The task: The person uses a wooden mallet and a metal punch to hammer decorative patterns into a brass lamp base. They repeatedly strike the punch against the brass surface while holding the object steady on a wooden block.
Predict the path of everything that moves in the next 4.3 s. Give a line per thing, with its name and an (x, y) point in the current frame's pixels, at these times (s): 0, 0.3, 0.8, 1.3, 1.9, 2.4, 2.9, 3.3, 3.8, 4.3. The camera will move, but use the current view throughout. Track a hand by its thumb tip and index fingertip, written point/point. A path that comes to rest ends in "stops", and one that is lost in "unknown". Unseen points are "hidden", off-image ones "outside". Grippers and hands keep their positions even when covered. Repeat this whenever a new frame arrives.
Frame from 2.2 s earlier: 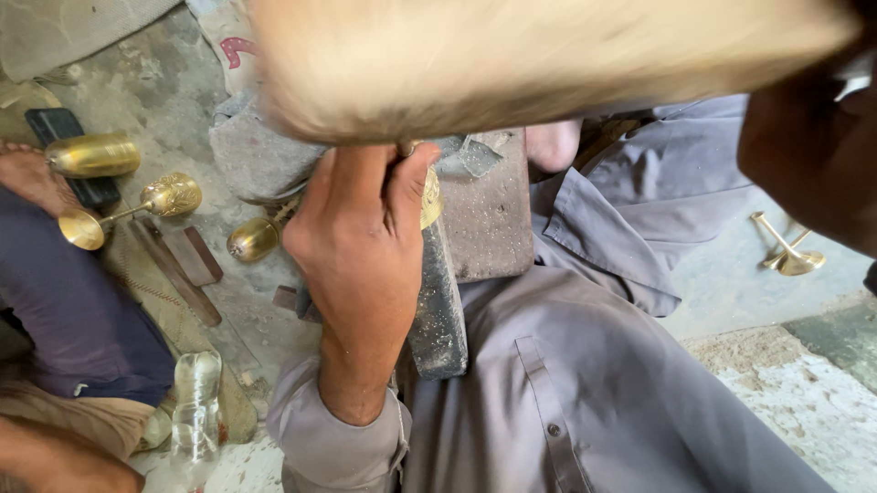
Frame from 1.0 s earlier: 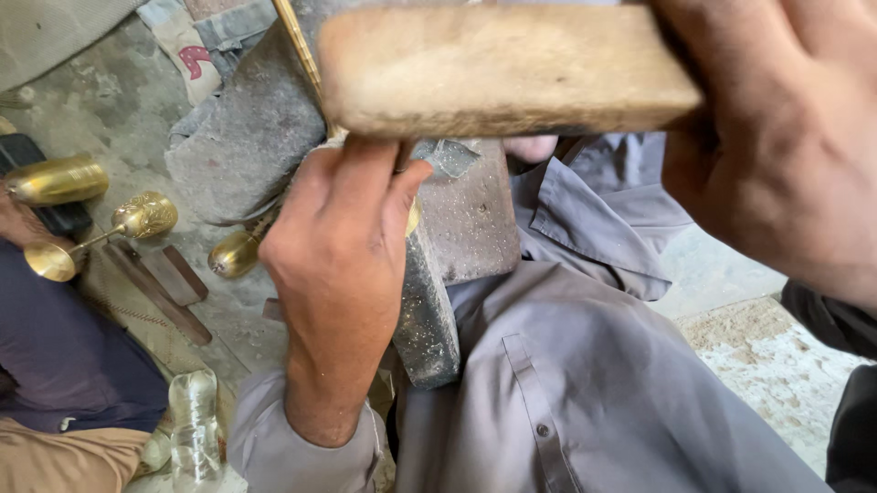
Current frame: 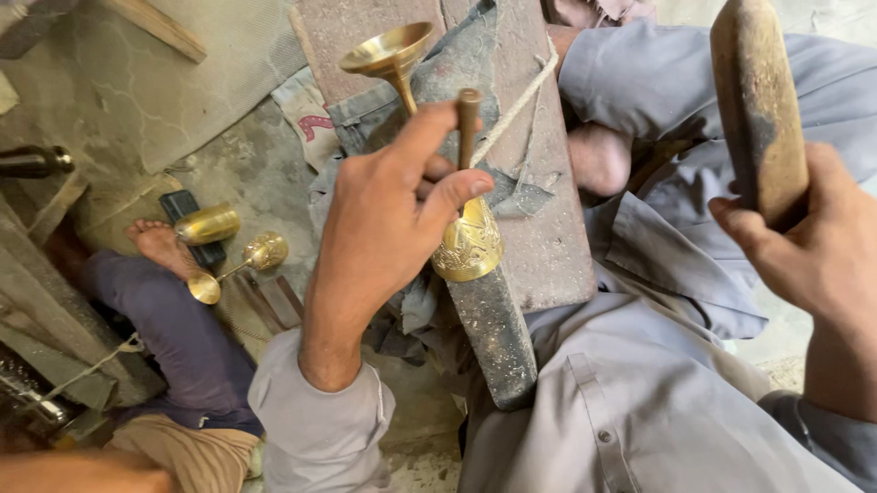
wooden mallet: (762, 120) (794, 116) (762, 85) (803, 95) (697, 68) (788, 47) (790, 56) (787, 67) (783, 63) (720, 76)
metal punch: (466, 142) (500, 142) (513, 155) (511, 161) (503, 154) (488, 161) (466, 167) (460, 167) (460, 172) (459, 176)
left hand: (488, 178)/(470, 124) (507, 177)/(491, 123) (507, 192)/(505, 137) (522, 196)/(511, 136) (510, 194)/(493, 141) (493, 205)/(473, 150) (471, 199)/(453, 152) (455, 192)/(444, 154) (454, 200)/(442, 165) (454, 202)/(439, 164)
right hand: (725, 208)/(777, 174) (710, 177)/(754, 134) (778, 151)/(752, 72) (757, 154)/(803, 44) (740, 127)/(747, 45) (718, 149)/(764, 31) (736, 133)/(756, 40) (730, 132)/(753, 47) (721, 130)/(746, 53) (720, 126)/(747, 59)

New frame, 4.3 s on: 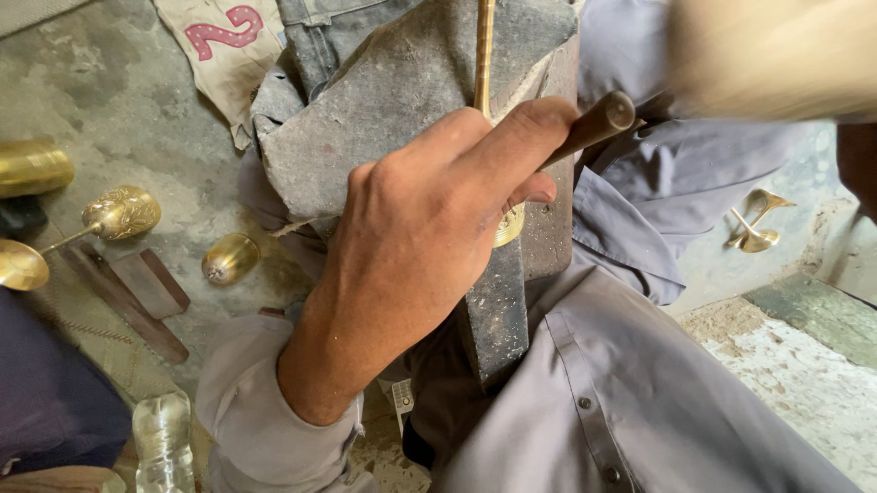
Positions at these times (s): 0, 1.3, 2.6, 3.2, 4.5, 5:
wooden mallet: (781, 58) hidden (738, 81) outside (798, 145) (829, 222)
metal punch: (578, 134) (551, 149) (613, 106) (573, 111) (629, 144) (616, 173)
left hand: (541, 170)/(567, 113) (514, 178)/(540, 132) (546, 125)/(611, 79) (568, 164)/(587, 63) (563, 144)/(649, 107) (568, 168)/(647, 141)

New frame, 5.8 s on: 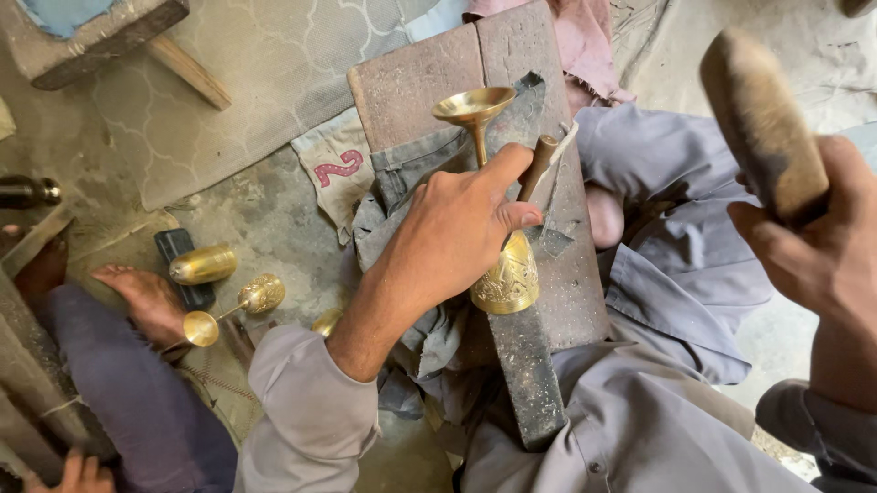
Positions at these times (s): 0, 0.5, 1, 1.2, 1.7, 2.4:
wooden mallet: (767, 130) (641, 94) (689, 36) (736, 76) (668, 146) (769, 69)
metal punch: (533, 174) (494, 178) (503, 178) (518, 187) (517, 198) (492, 169)
left hand: (539, 207)/(515, 173) (522, 200)/(490, 160) (520, 210)/(494, 175) (518, 214)/(512, 177) (510, 223)/(504, 184) (508, 200)/(484, 161)
right hand: (733, 209)/(773, 158) (723, 123)/(704, 56) (779, 113)/(735, 46) (769, 168)/(749, 104) (754, 165)/(749, 104) (788, 142)/(777, 68)

